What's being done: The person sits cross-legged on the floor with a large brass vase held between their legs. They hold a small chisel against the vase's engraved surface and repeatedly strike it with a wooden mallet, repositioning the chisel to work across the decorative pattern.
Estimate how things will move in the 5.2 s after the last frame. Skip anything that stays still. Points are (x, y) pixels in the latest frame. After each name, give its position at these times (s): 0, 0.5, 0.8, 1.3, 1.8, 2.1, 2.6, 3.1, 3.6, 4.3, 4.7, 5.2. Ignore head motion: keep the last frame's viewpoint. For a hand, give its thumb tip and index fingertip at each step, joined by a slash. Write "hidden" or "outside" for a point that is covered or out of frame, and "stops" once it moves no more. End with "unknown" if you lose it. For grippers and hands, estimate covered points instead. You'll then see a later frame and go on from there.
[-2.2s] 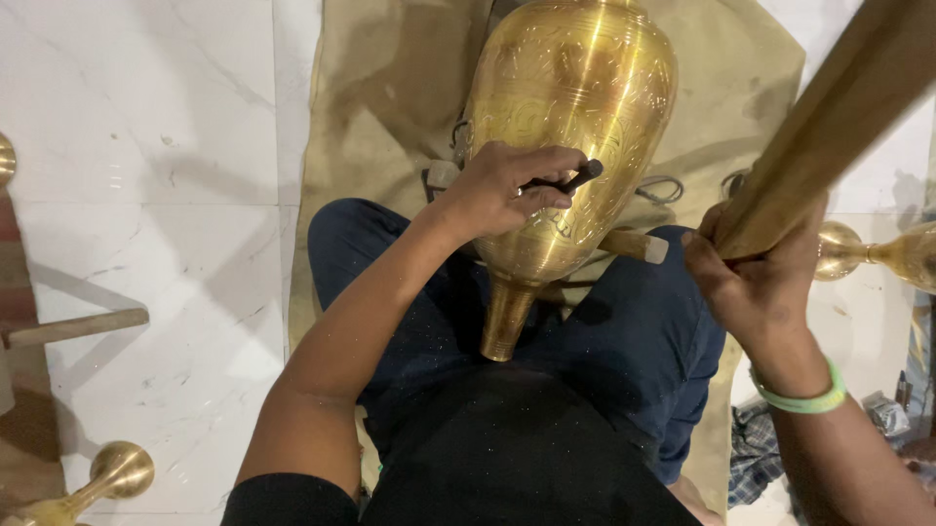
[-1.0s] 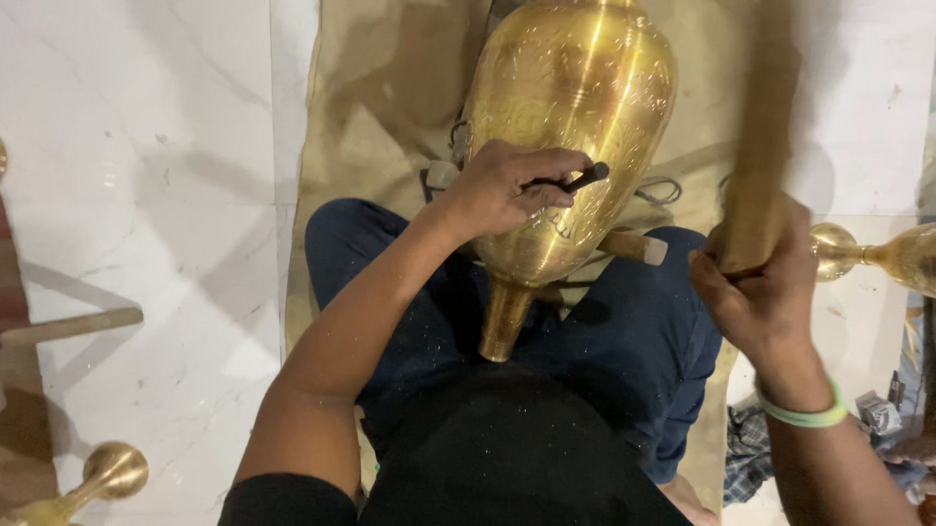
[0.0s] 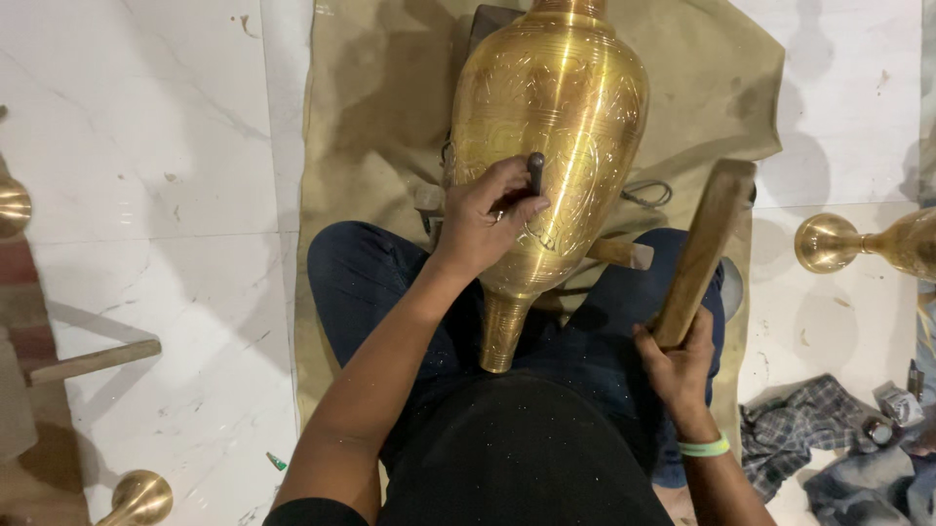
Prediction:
small dark metal chisel: (535, 177) (536, 184) (537, 186) (537, 197) (541, 195) (546, 193) (552, 193) (556, 193) (555, 193) (552, 194) (561, 195) (564, 194)
flat wooden mallet stick: (701, 263) (641, 148) (600, 153) (602, 180) (602, 175) (629, 147) (676, 140) (730, 160) (782, 151) (628, 188) (754, 146) (743, 166)
left hand: (547, 202)/(538, 162) (550, 201)/(537, 166) (548, 205)/(538, 171) (551, 209)/(543, 182) (551, 211)/(550, 174) (553, 211)/(546, 181) (556, 212)/(554, 180) (557, 215)/(559, 179) (555, 216)/(559, 181) (560, 217)/(569, 180) stops
right hand: (639, 322)/(681, 296) (686, 231)/(709, 158) (688, 197)/(662, 131) (695, 221)/(675, 169) (691, 222)/(675, 164) (663, 224)/(684, 143) (672, 233)/(719, 138) (691, 229)/(741, 158) (697, 216)/(760, 151) (686, 250)/(690, 187) (682, 228)/(740, 167) (681, 251)/(728, 193)

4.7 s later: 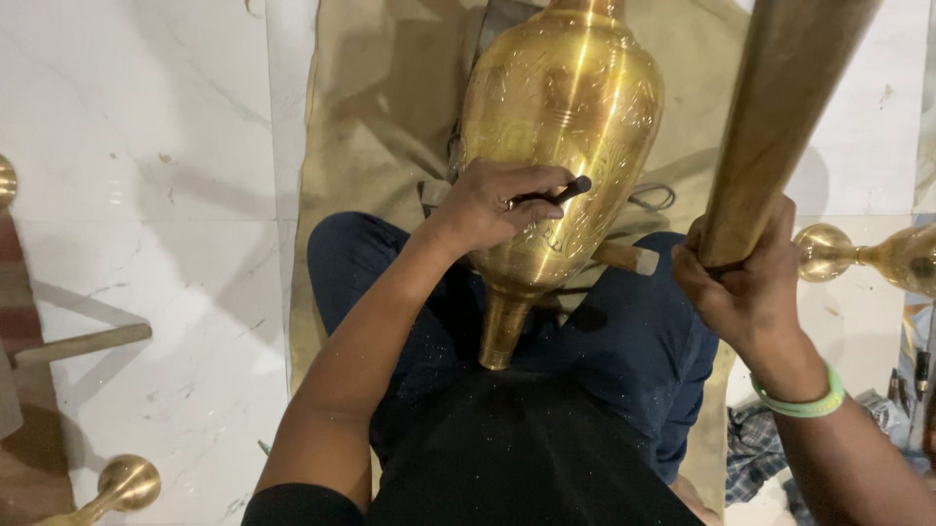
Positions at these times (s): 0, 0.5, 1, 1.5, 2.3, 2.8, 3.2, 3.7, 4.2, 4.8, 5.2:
small dark metal chisel: (566, 193) (569, 192) (525, 176) (522, 176) (533, 182) (537, 193) (541, 188) stops
flat wooden mallet stick: (763, 153) (750, 173) (707, 272) (686, 103) (607, 149) (621, 176) (627, 170) (621, 164) (631, 138) (630, 143) (622, 167)
left hand: (560, 214)/(573, 175) (563, 213)/(577, 175) (541, 199)/(523, 159) (541, 192)/(521, 156) (547, 199)/(531, 168) (552, 199)/(545, 177) (551, 200)/(539, 173) (553, 202)/(541, 166) (555, 204)/(540, 170) stops
right hand: (687, 232)/(748, 174) (683, 254)/(733, 199) (634, 327)/(678, 306) (675, 189)/(716, 109) (686, 216)/(666, 142) (697, 223)/(677, 143) (698, 218)/(684, 141) (708, 212)/(688, 142) (682, 213)/(672, 134) (685, 205)/(674, 129) (707, 227)/(680, 159)

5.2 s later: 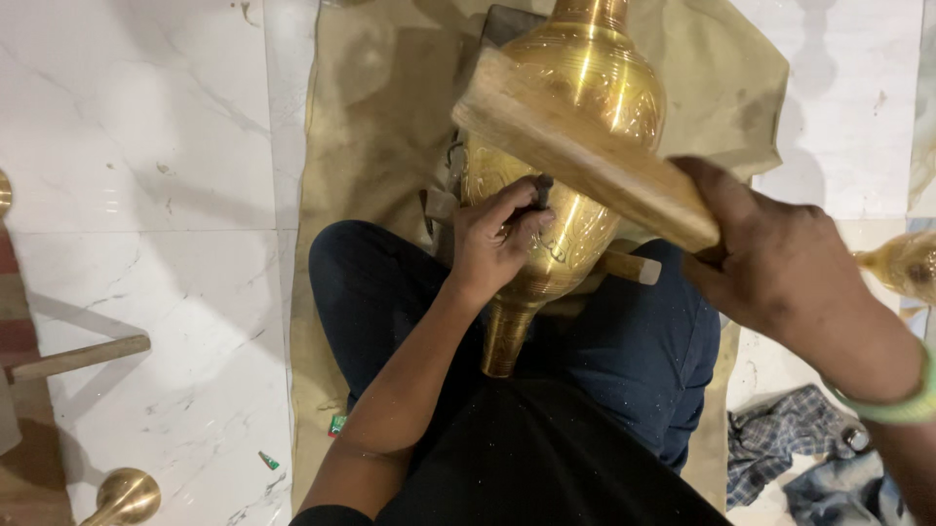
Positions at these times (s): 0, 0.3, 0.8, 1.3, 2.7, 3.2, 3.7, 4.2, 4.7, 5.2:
small dark metal chisel: (543, 193) (517, 169) (557, 173) (559, 173) (570, 178) (567, 182) (575, 180) (578, 179) (545, 153) (564, 159)
flat wooden mallet stick: (622, 175) (653, 194) (699, 205) (698, 134) (745, 161) (659, 194) (700, 216) (729, 251) (705, 270) (740, 138)
left hand: (552, 214)/(541, 183) (538, 196)/(528, 164) (559, 200)/(557, 152) (560, 201)/(559, 156) (569, 204)/(574, 164) (569, 203)/(582, 168) (570, 202)/(584, 166) (560, 193)/(588, 160) (559, 179)/(548, 135) (569, 189)/(569, 137)
right hand: (707, 234)/(680, 168) (700, 267)/(719, 204) (664, 291)/(703, 251) (696, 217)/(735, 145) (692, 225)/(761, 162) (708, 285)/(722, 213) (718, 310)/(746, 240) (712, 327)/(764, 267) (637, 324)/(677, 303) (708, 231)/(769, 186)

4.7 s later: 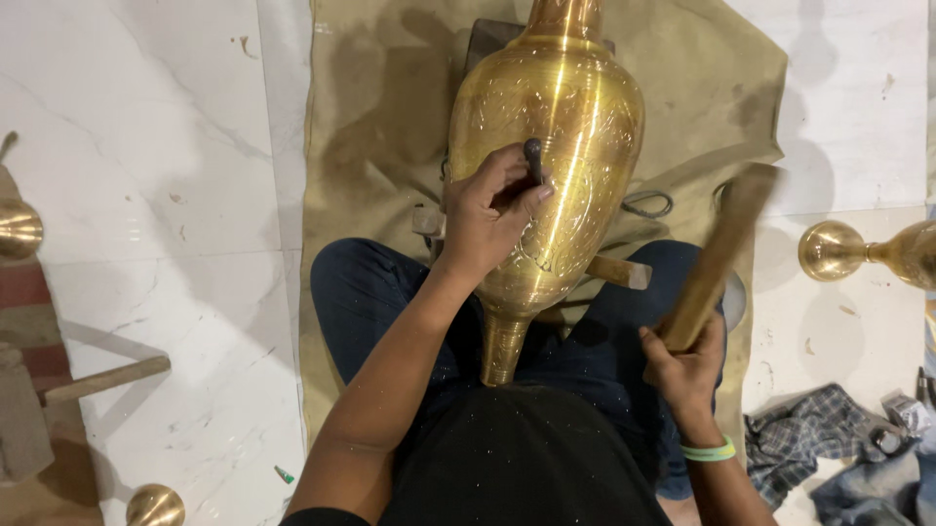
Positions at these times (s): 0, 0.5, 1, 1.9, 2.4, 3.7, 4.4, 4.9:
small dark metal chisel: (535, 164) (555, 168) (557, 168) (554, 168) (548, 161) (537, 157) stops
flat wooden mallet stick: (712, 270) (733, 137) (646, 130) (644, 148) (642, 111) (617, 131) (611, 114) (605, 131)
left hand: (551, 188)/(537, 146) (562, 197)/(558, 147) (561, 197)/(556, 151) (561, 187)/(552, 144) (558, 188)/(544, 142) (548, 181)/(536, 145) stops
right hand: (645, 328)/(685, 305) (707, 232)/(765, 185) (695, 221)/(696, 130) (737, 200)/(707, 131) (692, 208)/(688, 106) (690, 191)/(660, 125) (666, 191)/(648, 97) (660, 173)/(628, 91)

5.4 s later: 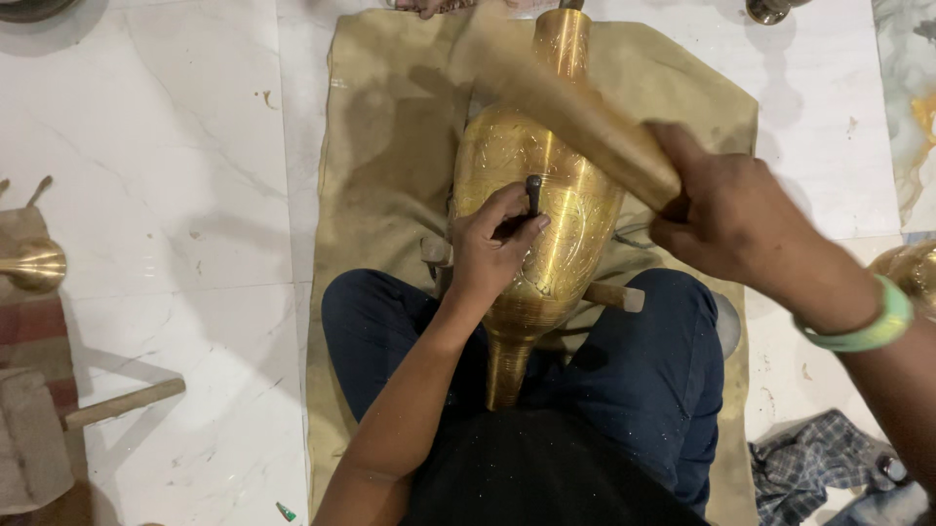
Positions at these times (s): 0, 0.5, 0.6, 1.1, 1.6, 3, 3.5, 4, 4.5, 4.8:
small dark metal chisel: (532, 197) (533, 205) (531, 199) (531, 204) (531, 204) (476, 257) (505, 237) (511, 243) (518, 244) (521, 239)
flat wooden mallet stick: (607, 139) (600, 177) (597, 137) (592, 181) (594, 173) (735, 306) (671, 292) (631, 205) (626, 215) (581, 197)
left hand: (547, 218)/(531, 181) (545, 220)/(528, 180) (545, 220)/(530, 182) (544, 221)/(529, 198) (543, 223)/(530, 189) (498, 273)/(490, 248) (528, 248)/(511, 215) (533, 252)/(521, 231) (538, 253)/(526, 229) (540, 255)/(524, 223)
right hand: (653, 215)/(644, 141) (679, 220)/(648, 157) (638, 213)/(626, 121) (659, 222)/(636, 165) (657, 209)/(626, 139) (657, 360)/(696, 335) (636, 337)/(671, 306) (676, 214)/(637, 182) (657, 229)/(623, 187) (640, 220)/(606, 170)

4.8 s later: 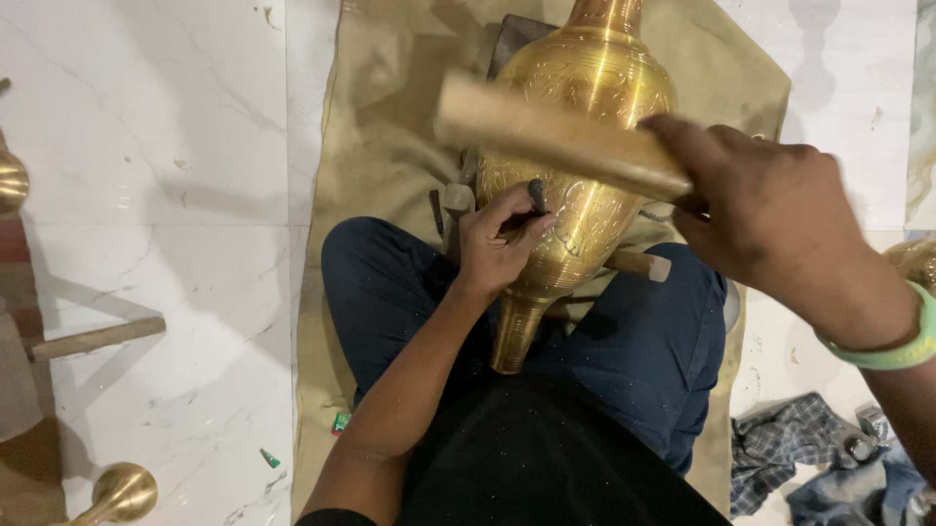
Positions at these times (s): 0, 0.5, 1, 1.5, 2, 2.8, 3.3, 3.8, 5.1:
small dark metal chisel: (537, 199) (537, 198) (539, 197) (537, 180) (543, 182) (547, 196) (547, 190) (545, 189) (522, 167)
flat wooden mallet stick: (614, 155) (624, 154) (629, 163) (741, 257) (736, 119) (624, 178) (672, 122) (676, 123) (767, 176)
left hand: (554, 217)/(542, 181) (554, 217)/(540, 183) (553, 217)/(539, 187) (551, 207)/(540, 164) (553, 209)/(547, 165) (556, 214)/(547, 180) (556, 215)/(547, 184) (553, 215)/(544, 176) (542, 194)/(525, 152)
right hand: (672, 185)/(646, 127) (680, 179)/(654, 125) (673, 227)/(664, 148) (655, 298)/(703, 282) (702, 198)/(747, 122) (710, 212)/(678, 154) (682, 209)/(704, 118) (685, 214)/(708, 117) (672, 281)/(725, 241)

